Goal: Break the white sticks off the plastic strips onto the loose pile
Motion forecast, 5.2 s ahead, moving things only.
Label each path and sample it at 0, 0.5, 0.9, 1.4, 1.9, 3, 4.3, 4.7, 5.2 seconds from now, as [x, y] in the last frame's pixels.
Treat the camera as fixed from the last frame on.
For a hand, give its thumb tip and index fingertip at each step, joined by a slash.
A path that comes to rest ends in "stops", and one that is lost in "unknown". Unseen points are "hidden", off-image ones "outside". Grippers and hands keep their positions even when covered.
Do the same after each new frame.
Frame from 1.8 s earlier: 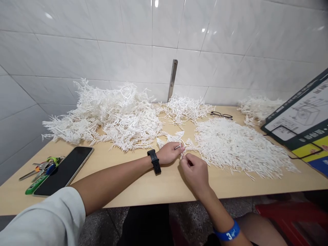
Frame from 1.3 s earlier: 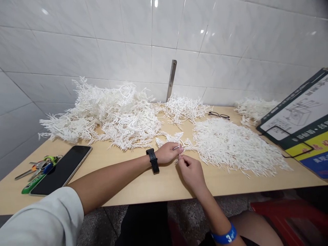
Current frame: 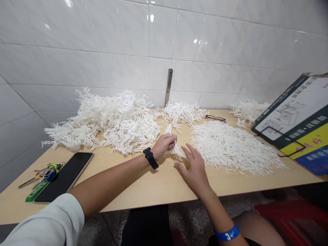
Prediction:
white plastic strip with sticks: [178, 152] [186, 167] [185, 170] [184, 173] [188, 186] [180, 191] [182, 191] [181, 188] [178, 185]
left hand: [179, 135]/[174, 144] [166, 136]/[156, 139] [198, 162]/[205, 159] [188, 166]/[181, 170] [188, 177]/[189, 181] [188, 201]/[181, 196] [186, 196]/[180, 188] [187, 194]/[181, 186] [185, 190]/[178, 182]
right hand: [179, 161]/[181, 152] [183, 163]/[179, 164] [179, 168]/[178, 171] [188, 164]/[187, 172] [191, 177]/[199, 189] [186, 186]/[193, 195] [198, 186]/[213, 197] [198, 167]/[201, 175] [205, 174]/[211, 183]

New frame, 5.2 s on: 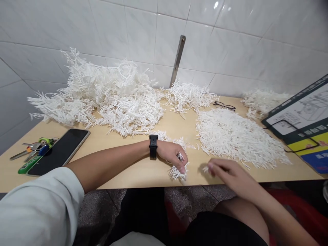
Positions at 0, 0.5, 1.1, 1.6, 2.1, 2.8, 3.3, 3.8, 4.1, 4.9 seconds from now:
white plastic strip with sticks: [178, 171] [178, 172] [181, 166] [177, 166] [182, 162] [179, 160] [178, 161] [175, 152] [178, 154] [184, 154]
left hand: [185, 177]/[178, 168] [186, 178]/[180, 169] [187, 170]/[179, 166] [184, 172]/[177, 167] [188, 163]/[180, 162] [188, 162]/[178, 161] [187, 164]/[177, 161] [186, 157]/[176, 156] [187, 155]/[177, 154] [192, 150]/[182, 153]
right hand: [207, 163]/[212, 172] [185, 176]/[199, 186] [214, 154]/[210, 153] [189, 176]/[202, 187] [191, 160]/[192, 167] [188, 166]/[195, 175] [182, 170]/[190, 180] [190, 185]/[197, 202] [208, 150]/[206, 146] [193, 148]/[195, 160]

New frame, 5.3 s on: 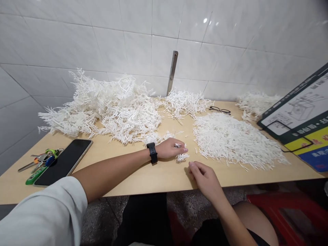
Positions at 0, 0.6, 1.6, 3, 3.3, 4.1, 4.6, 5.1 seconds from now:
white plastic strip with sticks: [182, 155] [182, 152] [180, 146] [180, 148] [180, 147] [179, 144] [170, 135] [178, 141]
left hand: [190, 151]/[180, 155] [187, 146]/[178, 151] [185, 141]/[176, 147] [184, 142]/[177, 149] [186, 142]/[180, 150] [184, 138]/[177, 147] [176, 129]/[171, 138] [183, 138]/[176, 146]
right hand: [189, 163]/[194, 176] [198, 173]/[191, 173] [178, 183]/[185, 196] [218, 141]/[216, 135] [178, 152]/[178, 163] [212, 146]/[210, 139] [174, 172]/[174, 183] [179, 144]/[178, 156]

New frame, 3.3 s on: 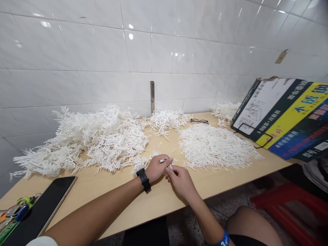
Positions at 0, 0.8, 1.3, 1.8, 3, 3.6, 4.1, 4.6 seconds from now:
white plastic strip with sticks: [168, 164] [166, 161] [157, 153] [166, 159] [175, 180] [169, 170] [163, 161] [150, 160]
left hand: [173, 158]/[169, 167] [170, 155]/[166, 164] [162, 147]/[159, 156] [169, 154]/[165, 163] [176, 176]/[174, 177] [178, 178]/[177, 179] [166, 150]/[168, 155] [146, 153]/[146, 155]
right hand: [166, 169]/[168, 181] [196, 156]/[193, 150] [166, 191]/[167, 204] [166, 161]/[168, 173] [181, 177]/[177, 165] [170, 204]/[165, 195] [167, 206]/[165, 191] [152, 184]/[155, 190]

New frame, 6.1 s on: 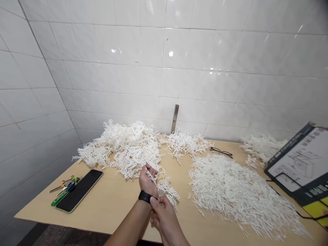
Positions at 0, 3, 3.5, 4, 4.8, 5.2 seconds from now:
white plastic strip with sticks: [154, 176] [156, 225] [146, 223] [146, 223] hidden hidden
long white plastic strip with sticks: [168, 192] [168, 192] [168, 192] [168, 192] [153, 196] [159, 198]
left hand: [147, 164]/[149, 170] [160, 216]/[159, 192] [145, 200]/[150, 192] [142, 209]/[142, 213] [166, 173]/[167, 170] [164, 166]/[162, 174]

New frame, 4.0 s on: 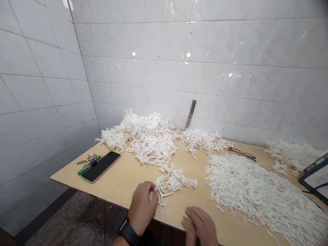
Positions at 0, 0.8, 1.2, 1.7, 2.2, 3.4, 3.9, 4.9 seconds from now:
long white plastic strip with sticks: [177, 180] [169, 180] [174, 181] [176, 181] [180, 175] [180, 178] [165, 176] [173, 176]
left hand: [157, 192]/[156, 195] [182, 162]/[182, 161] [180, 155]/[177, 164] [176, 165]/[176, 169] [178, 161]/[174, 164] [181, 160]/[178, 163] [179, 158]/[175, 163] [181, 157]/[176, 161]

